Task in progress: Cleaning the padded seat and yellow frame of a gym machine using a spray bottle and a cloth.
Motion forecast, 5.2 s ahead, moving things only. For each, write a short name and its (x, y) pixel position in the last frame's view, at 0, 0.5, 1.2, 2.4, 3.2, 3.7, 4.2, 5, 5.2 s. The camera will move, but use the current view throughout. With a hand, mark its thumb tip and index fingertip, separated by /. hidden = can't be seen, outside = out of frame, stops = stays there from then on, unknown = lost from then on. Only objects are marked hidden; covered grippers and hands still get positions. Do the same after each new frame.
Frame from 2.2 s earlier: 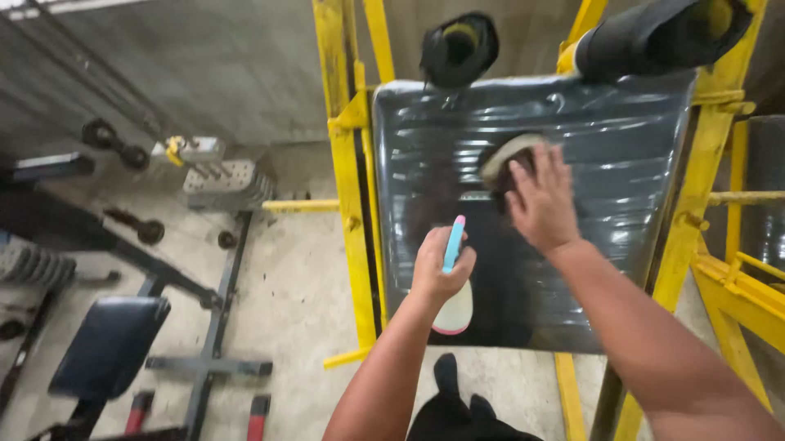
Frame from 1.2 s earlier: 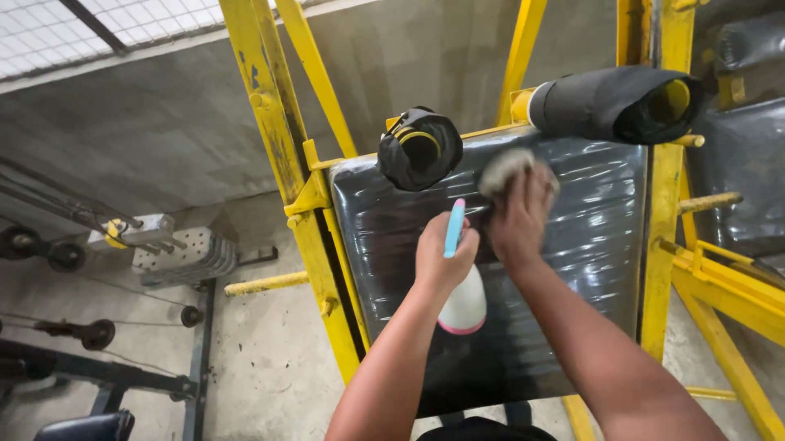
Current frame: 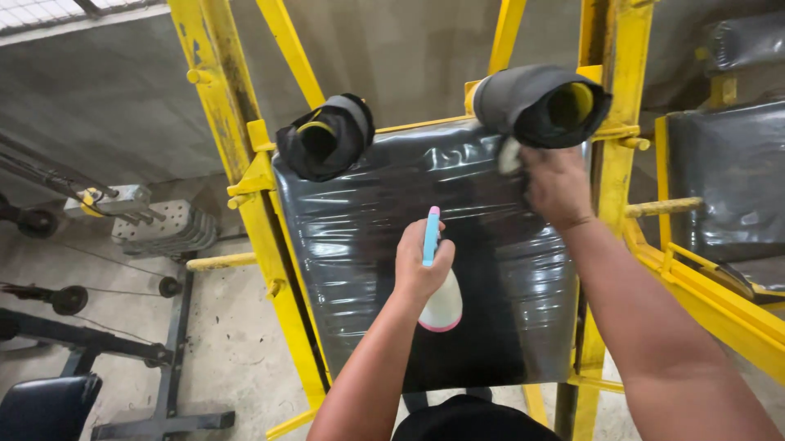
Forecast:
white spray bottle with blue and pink trigger: (442, 290) (487, 287) (494, 289) (402, 294) (332, 313) (299, 323) (303, 333) (449, 320) (472, 295)
yellow and brown cleaning cloth: (518, 159) (523, 168) (584, 106) hidden (387, 199) (268, 160) (298, 242) (573, 178) (577, 188)
left hand: (444, 243)/(440, 228) (493, 242)/(487, 224) (495, 245)/(490, 226) (413, 251)/(412, 237) (338, 265)/(338, 254) (289, 273)/(284, 261) (285, 285)/(283, 275) (453, 268)/(447, 253) (479, 243)/(473, 233)
right hand: (526, 172)/(515, 152) (528, 178)/(529, 145) (515, 124)/(519, 112) (434, 118)/(449, 126) (379, 228)/(381, 196) (261, 183)/(259, 154) (315, 267)/(287, 262) (550, 201)/(570, 170) (556, 208)/(578, 181)

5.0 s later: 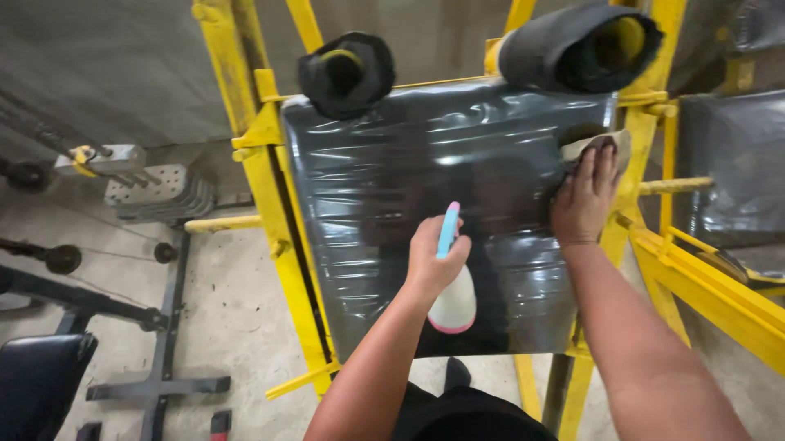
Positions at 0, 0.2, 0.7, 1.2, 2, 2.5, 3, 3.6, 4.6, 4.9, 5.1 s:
white spray bottle with blue and pink trigger: (454, 290) (479, 268) (446, 289) (435, 292) (464, 300) (423, 304) (347, 324) (304, 329) (319, 311) stops
yellow and brown cleaning cloth: (594, 154) (597, 166) (467, 155) (530, 160) (654, 87) (487, 158) (460, 170) (365, 229) (486, 135) (415, 142) (319, 157)
left hand: (462, 238)/(457, 223) (491, 214)/(486, 205) (442, 237)/(437, 227) (430, 242)/(427, 229) (464, 251)/(461, 241) (422, 254)/(419, 242) (346, 275)/(344, 264) (308, 281)/(305, 268) (329, 266)/(330, 252) (337, 262)/(337, 252) (338, 264)/(338, 252)
right hand: (567, 178)/(592, 147) (573, 186)/(598, 159) (443, 196)/(450, 160) (526, 198)/(519, 166) (603, 106)/(616, 71) (482, 211)/(483, 169) (428, 200)/(445, 170) (366, 261)/(356, 234) (473, 177)/(487, 138) (384, 168)/(392, 134) (335, 188)/(318, 162)

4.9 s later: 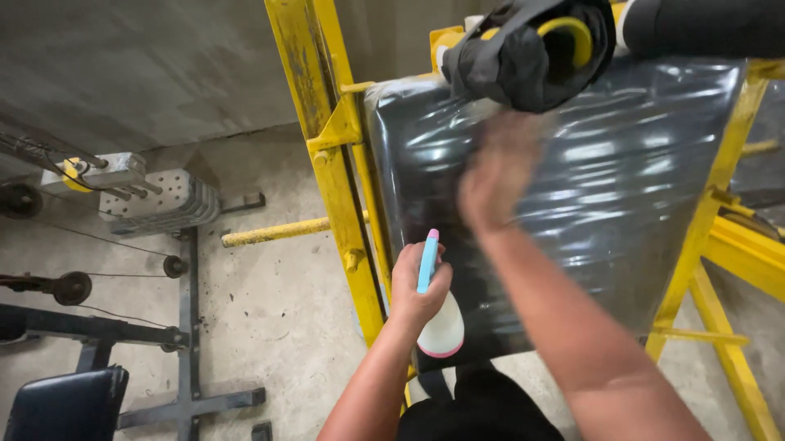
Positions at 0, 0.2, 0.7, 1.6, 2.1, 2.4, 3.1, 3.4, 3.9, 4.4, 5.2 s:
white spray bottle with blue and pink trigger: (440, 315) (438, 317) (451, 306) (448, 324) (447, 319) (449, 320) (456, 312) (443, 308) (440, 310) (435, 314) (433, 324)
yellow and brown cleaning cloth: (520, 123) (417, 153) (700, 119) (545, 99) (516, 162) (632, 116) (534, 136) (378, 164) (508, 136) (347, 135) (554, 118)
left hand: (442, 266)/(438, 254) (442, 268)/(439, 255) (455, 258)/(452, 242) (453, 271)/(449, 257) (444, 266)/(439, 252) (448, 265)/(442, 251) (457, 255)/(451, 239) (436, 252)/(430, 241) (430, 256)/(425, 243) (425, 260)/(420, 247) (434, 267)/(429, 256)
right hand: (481, 156)/(491, 118) (435, 186)/(419, 158) (659, 139)/(701, 108) (564, 118)/(574, 83) (445, 172)/(438, 144) (604, 107)/(595, 103) (506, 155)/(549, 102) (409, 195)/(384, 173) (502, 164)/(521, 126) (369, 167)/(346, 142) (538, 153)/(552, 118)

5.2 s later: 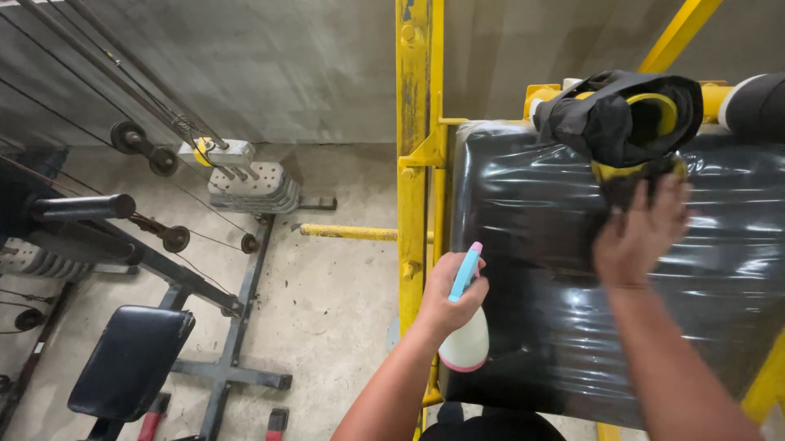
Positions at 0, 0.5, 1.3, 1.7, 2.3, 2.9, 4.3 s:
white spray bottle with blue and pink trigger: (465, 330) (453, 335) (509, 348) (590, 352) (649, 382) (691, 373) (468, 415)
yellow and brown cleaning cloth: (638, 180) (442, 239) (548, 210) (642, 230) (603, 256) (694, 267) (442, 255)
left hand: (481, 279)/(479, 268) (477, 273)/(465, 274) (542, 298)/(534, 290) (617, 304)/(608, 295) (656, 322)/(646, 310) (701, 315)/(692, 301) (462, 362)/(452, 349)
right hand: (613, 209)/(636, 179) (456, 275)/(443, 250) (534, 256)/(548, 225) (659, 272)/(654, 244) (617, 296)/(609, 265) (716, 302)/(728, 270) (451, 288)/(442, 260)

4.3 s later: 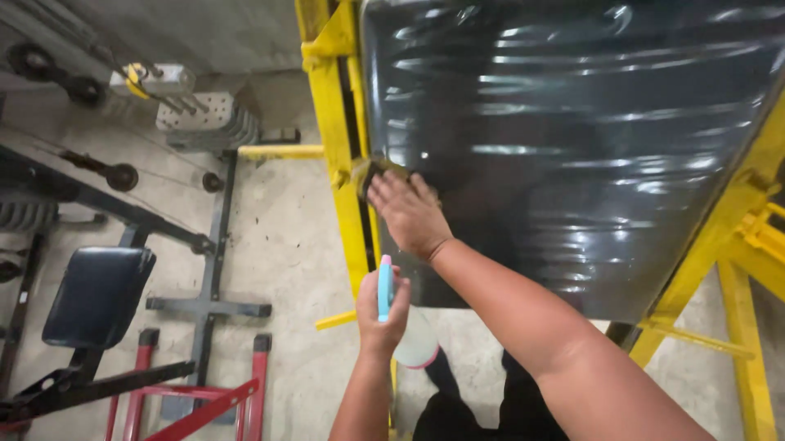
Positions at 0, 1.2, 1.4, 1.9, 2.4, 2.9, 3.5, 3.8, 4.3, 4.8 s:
white spray bottle with blue and pink trigger: (412, 331) (412, 364) (448, 368) (493, 373) (419, 407) (420, 409) (511, 386) (483, 379) (404, 390) (374, 378)
yellow and brown cleaning cloth: (378, 179) (390, 261) (455, 260) (535, 278) (394, 278) (393, 303) (581, 287) (551, 286) (389, 281) (337, 155)
left hand: (405, 283)/(394, 271) (407, 314)/(397, 304) (443, 317)/(433, 304) (485, 324)/(474, 311) (411, 358)/(400, 347) (416, 360)/(405, 346) (506, 336)/(495, 322) (478, 329)/(467, 317) (402, 343)/(393, 330) (377, 333)/(370, 319)
right hand: (391, 211)/(379, 184) (401, 293)/(387, 275) (484, 287)/(458, 272) (564, 304)/(534, 289) (397, 304)/(380, 289) (415, 331)/(389, 314) (617, 311)/(580, 296) (568, 313)/(536, 296) (393, 305)/(384, 294) (363, 167)/(348, 162)

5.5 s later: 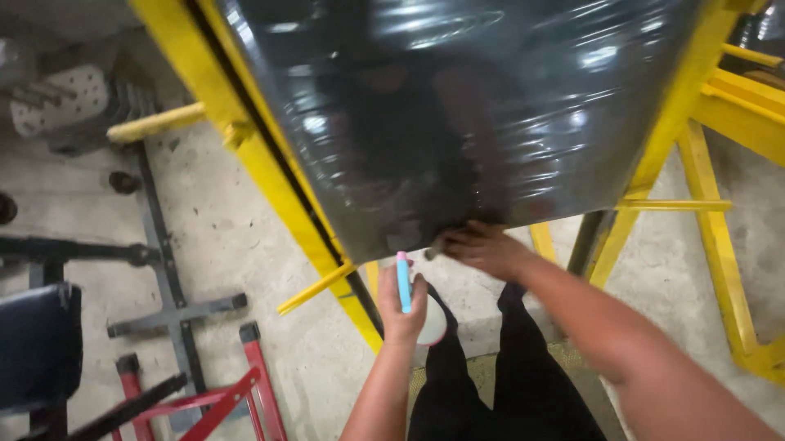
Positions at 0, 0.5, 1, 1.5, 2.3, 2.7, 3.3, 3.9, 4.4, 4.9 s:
white spray bottle with blue and pink trigger: (426, 316) (510, 290) (489, 272) (550, 252) (443, 243) (451, 235) (472, 206) (523, 184) (571, 179) (560, 201)
yellow and brown cleaning cloth: (449, 243) (675, 168) (482, 193) (602, 149) (436, 126) (585, 71) (629, 5) (490, 17) outside outside
left hand: (419, 278)/(408, 261) (505, 250)/(499, 236) (467, 247)/(458, 231) (530, 221)/(525, 208) (428, 207)/(420, 188) (440, 198)/(438, 179) (462, 165)/(462, 144) (503, 145)/(499, 125) (553, 137)/(547, 117) (538, 160)/(530, 144)
right hand: (474, 262)/(446, 253) (671, 190)/(647, 181) (483, 217)/(457, 205) (605, 180)/(590, 158) (452, 160)/(423, 142) (557, 104)/(577, 63) (597, 44)/(611, 5) (512, 42)/(484, 9) (619, 18)/outside outside

